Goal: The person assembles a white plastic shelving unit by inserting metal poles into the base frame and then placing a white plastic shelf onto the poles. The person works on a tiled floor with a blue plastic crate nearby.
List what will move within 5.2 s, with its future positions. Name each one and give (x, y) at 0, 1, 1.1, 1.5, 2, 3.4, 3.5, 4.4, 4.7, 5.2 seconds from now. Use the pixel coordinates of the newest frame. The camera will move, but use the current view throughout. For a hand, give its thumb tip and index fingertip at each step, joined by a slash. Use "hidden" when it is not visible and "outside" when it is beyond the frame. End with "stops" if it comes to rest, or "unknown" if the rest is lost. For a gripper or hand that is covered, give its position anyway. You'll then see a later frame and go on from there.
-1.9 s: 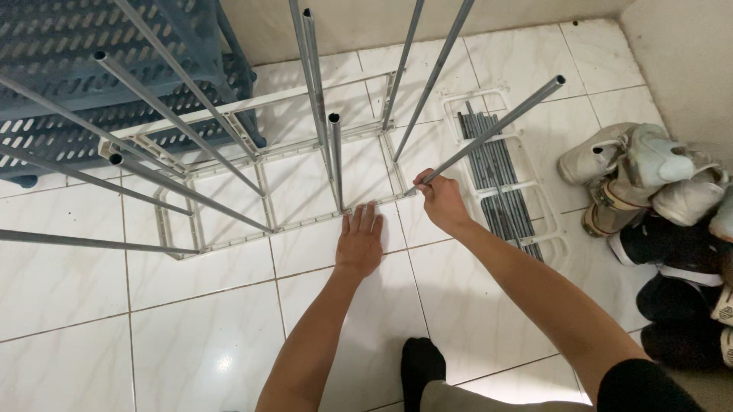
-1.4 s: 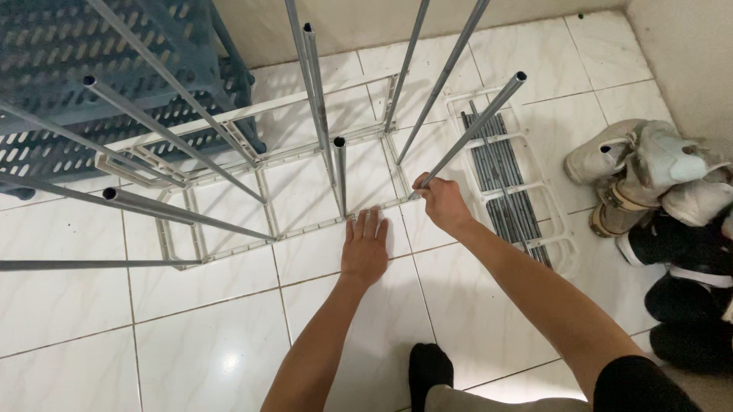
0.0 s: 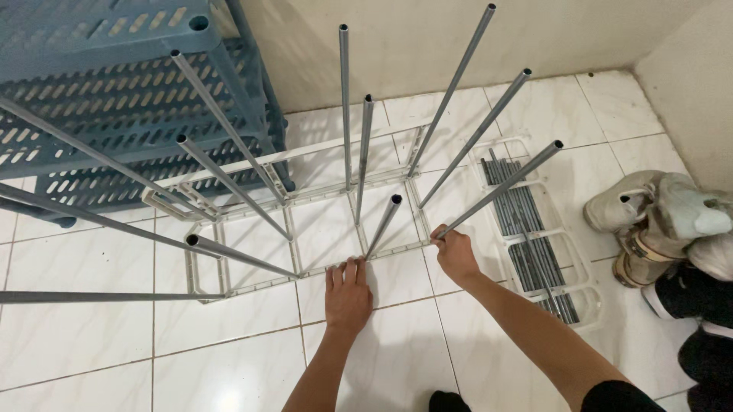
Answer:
white plastic ladder frame: (292, 174) (292, 174) (292, 174) (292, 174) (268, 173) outside hidden outside outside outside
gray metal pole: (496, 192) (483, 173) stops
left hand: (365, 288)/(358, 258) (340, 290)/(339, 266) (332, 272)/(325, 246) (303, 184)/(283, 155) (297, 174)/(271, 139) (121, 128)/outside unknown
right hand: (437, 240)/(435, 239) (381, 262)/(388, 251) (367, 253)/(368, 244) (350, 171)/(357, 143) (338, 160)/(349, 123) (340, 48)/outside (311, 42)/outside (248, 211)/(271, 153) (288, 315)/(300, 274) (299, 311)/(308, 303)

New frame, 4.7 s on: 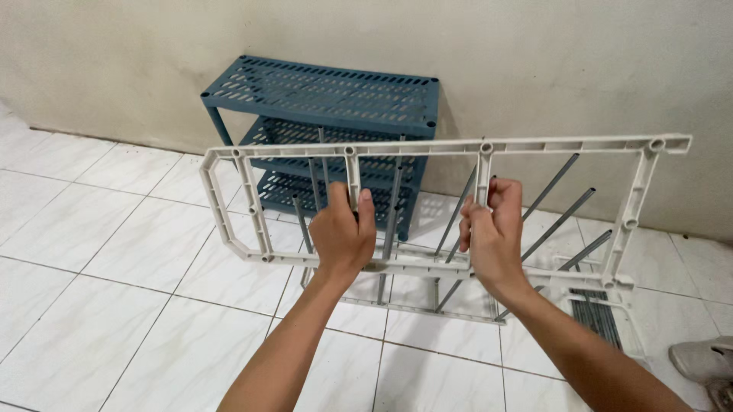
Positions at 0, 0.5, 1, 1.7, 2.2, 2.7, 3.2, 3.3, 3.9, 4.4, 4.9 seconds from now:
white plastic frame with gray poles: (399, 282) (399, 282) (399, 282) (399, 282) (399, 282) (399, 282) (395, 268) stops
white plastic ladder frame: (412, 207) (387, 272) (391, 290) (396, 331) (394, 323) (396, 321) (398, 310) stops
gray metal pole: (558, 272) (558, 272) (558, 272) (558, 272) (558, 272) (558, 272) (564, 244) (562, 245) (559, 241) (561, 239) (563, 231)
gray metal pole: (547, 232) (547, 232) (547, 232) (547, 232) (547, 232) (547, 232) (548, 206) (546, 207) (544, 204) (549, 199) (548, 193)
left hand: (367, 192)/(353, 199) (363, 254)/(348, 259) (377, 281)/(362, 280) (387, 309)/(373, 310) (387, 309)/(375, 305) (380, 284)/(373, 278) (379, 281)/(376, 268) (376, 282)/(376, 267) (371, 271)/(376, 263) (384, 268)/(377, 258) (383, 266)/(375, 265)
right hand: (475, 206)/(483, 193) (431, 265)/(434, 266) (433, 287)/(447, 298) (436, 325)/(446, 333) (436, 313)/(445, 315) (438, 297)/(438, 285) (439, 294)/(438, 279) (439, 291)/(438, 279) (443, 280)/(441, 271) (434, 277)/(437, 273) (431, 273)/(436, 273)

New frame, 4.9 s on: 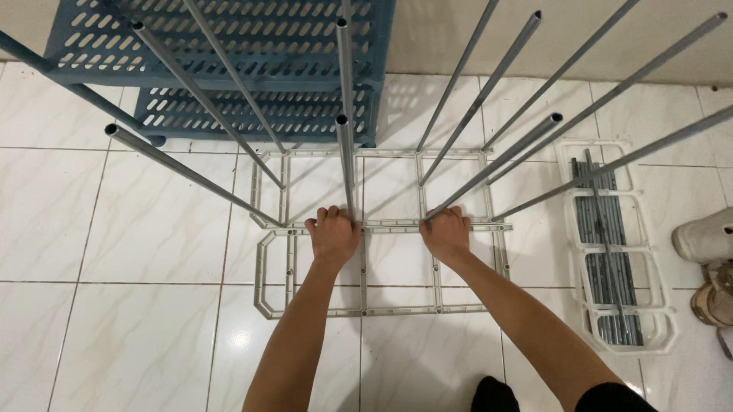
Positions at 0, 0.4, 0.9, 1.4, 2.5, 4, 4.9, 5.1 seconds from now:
white plastic frame with gray poles: (371, 187) (373, 187) (373, 189) (374, 186) (364, 177) (350, 137) (360, 117) (359, 111)
gray metal pole: (619, 162) (611, 118) (631, 154) (666, 176) (702, 238) (714, 256) (667, 273) (677, 277)
gray metal pole: (605, 100) (579, 83) (612, 90) (639, 90) (702, 138) (644, 300) (594, 265) (600, 260)
left hand: (357, 226)/(345, 224) (357, 225)/(347, 225) (355, 229)/(346, 227) (358, 232)/(344, 201) (345, 210)/(339, 201) (318, 183)/(319, 178) (317, 160)/(318, 150) (318, 155)/(317, 148)
right hand: (422, 224)/(427, 222) (426, 224)/(425, 222) (425, 227)/(426, 227) (432, 228)/(433, 228) (446, 219)/(443, 202) (433, 182)/(433, 152) (446, 163)/(442, 144) (454, 158)/(450, 138)

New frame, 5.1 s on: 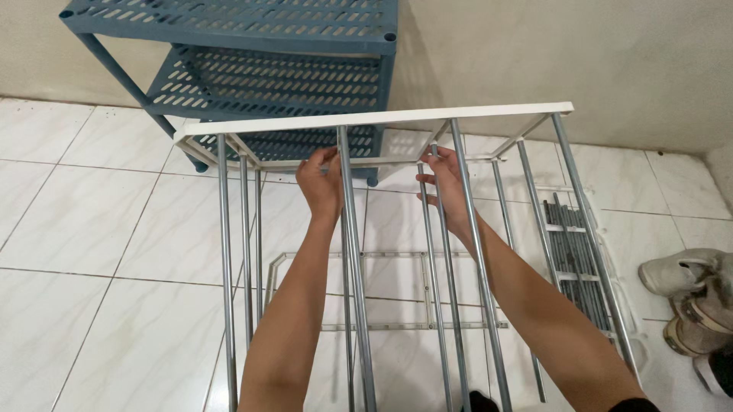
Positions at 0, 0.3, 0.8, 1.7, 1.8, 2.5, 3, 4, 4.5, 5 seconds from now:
white plastic frame with gray poles: (366, 142) (375, 133) (382, 126) (382, 139) (382, 135) (382, 180) (390, 214) (373, 185) (377, 179) (377, 167)
gray metal pole: (596, 246) (599, 241) (591, 254) (570, 239) (572, 238) (576, 268) hidden hidden hidden (559, 253)
gray metal pole: (547, 246) (549, 241) (545, 234) (539, 202) (540, 200) (555, 212) (560, 238) (547, 208) (551, 205) (555, 196)
left hand: (338, 156)/(338, 151) (339, 144)/(340, 140) (338, 125)/(333, 125) (349, 173)/(358, 180) (356, 195)/(361, 197) (360, 265)/(355, 257) (363, 279)/(360, 272) (346, 245)/(352, 241) (341, 244)/(351, 234) (361, 245)/(362, 241)
right hand: (432, 158)/(430, 149) (441, 147)/(433, 148) (452, 130)/(433, 141) (458, 131)/(443, 135) (454, 137)/(441, 144) (417, 259)/(421, 259) (422, 277)/(427, 272) (415, 252)/(418, 247) (417, 245)/(419, 243) (415, 242)/(418, 242)

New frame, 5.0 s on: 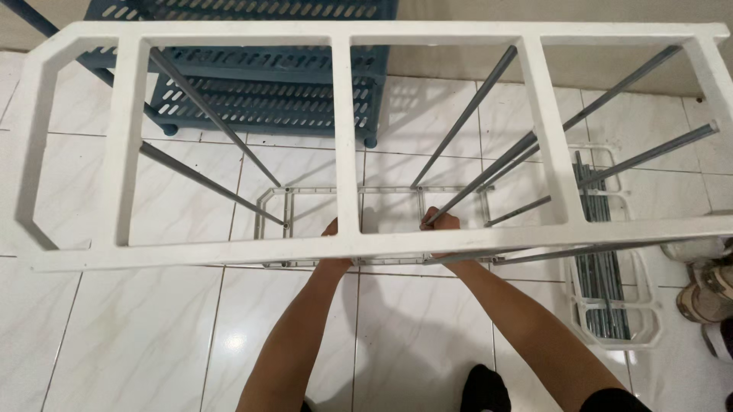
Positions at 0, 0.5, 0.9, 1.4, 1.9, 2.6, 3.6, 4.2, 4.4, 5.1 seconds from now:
white plastic frame with gray poles: (376, 137) (392, 124) (393, 121) (393, 109) (390, 116) (386, 106) (426, 141) stops
gray metal pole: (596, 247) (606, 248) (610, 245) (605, 239) (594, 237) (603, 227) (597, 233) stops
gray metal pole: (601, 175) (608, 182) (611, 175) (605, 164) (598, 157) (603, 170) (659, 203) stops
left hand: (359, 228)/(360, 221) (353, 240)/(352, 229) (352, 236)/(351, 225) (350, 238)/(347, 225) (350, 215)/(354, 209) (335, 245)/(335, 239) (403, 280)/(404, 266) (408, 271)/(409, 257) (412, 268)/(413, 251) (444, 285)/(445, 273)
right hand: (422, 224)/(425, 225) (431, 227)/(426, 224) (434, 224)/(431, 215) (437, 215)/(439, 205) (429, 222)/(430, 221) (434, 230)/(431, 216) (423, 259)/(424, 255) (438, 267)/(435, 246) (448, 279)/(439, 254) (501, 265)/(502, 242)

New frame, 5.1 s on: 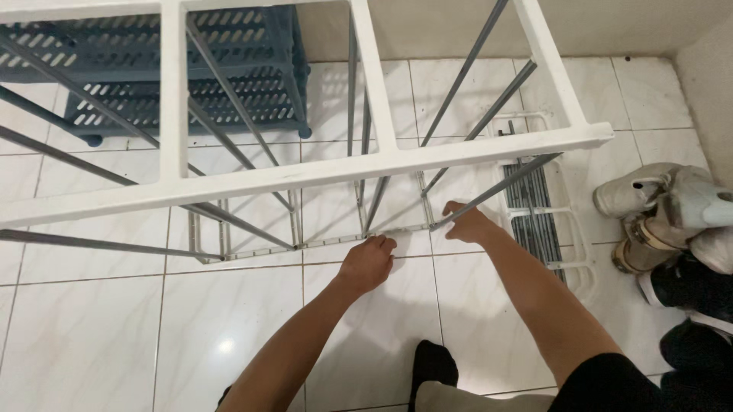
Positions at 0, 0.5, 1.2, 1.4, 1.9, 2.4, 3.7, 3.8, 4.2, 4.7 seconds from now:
gray metal pole: (495, 191) (455, 181) (434, 181) (434, 184) (434, 186) (431, 187) (439, 212) (439, 212) hidden hidden
gray metal pole: (479, 128) (479, 128) (479, 128) (479, 128) (479, 128) (479, 128) (421, 81) (421, 81) (418, 81) (419, 90)
left hand: (389, 262)/(389, 251) (375, 241)/(372, 227) (362, 235)/(364, 230) (362, 236)/(363, 231) (360, 236)/(362, 232) (361, 235)/(361, 232) (382, 211)/(371, 190) (380, 210)/(370, 189) (384, 213)/(368, 191) (384, 215)/(367, 192)
right hand: (448, 240)/(448, 218) (415, 232)/(414, 222) (402, 225)/(400, 224) (402, 226)/(400, 224) (400, 228)/(399, 223) (400, 227)/(399, 222) (392, 195)/(391, 189) stops

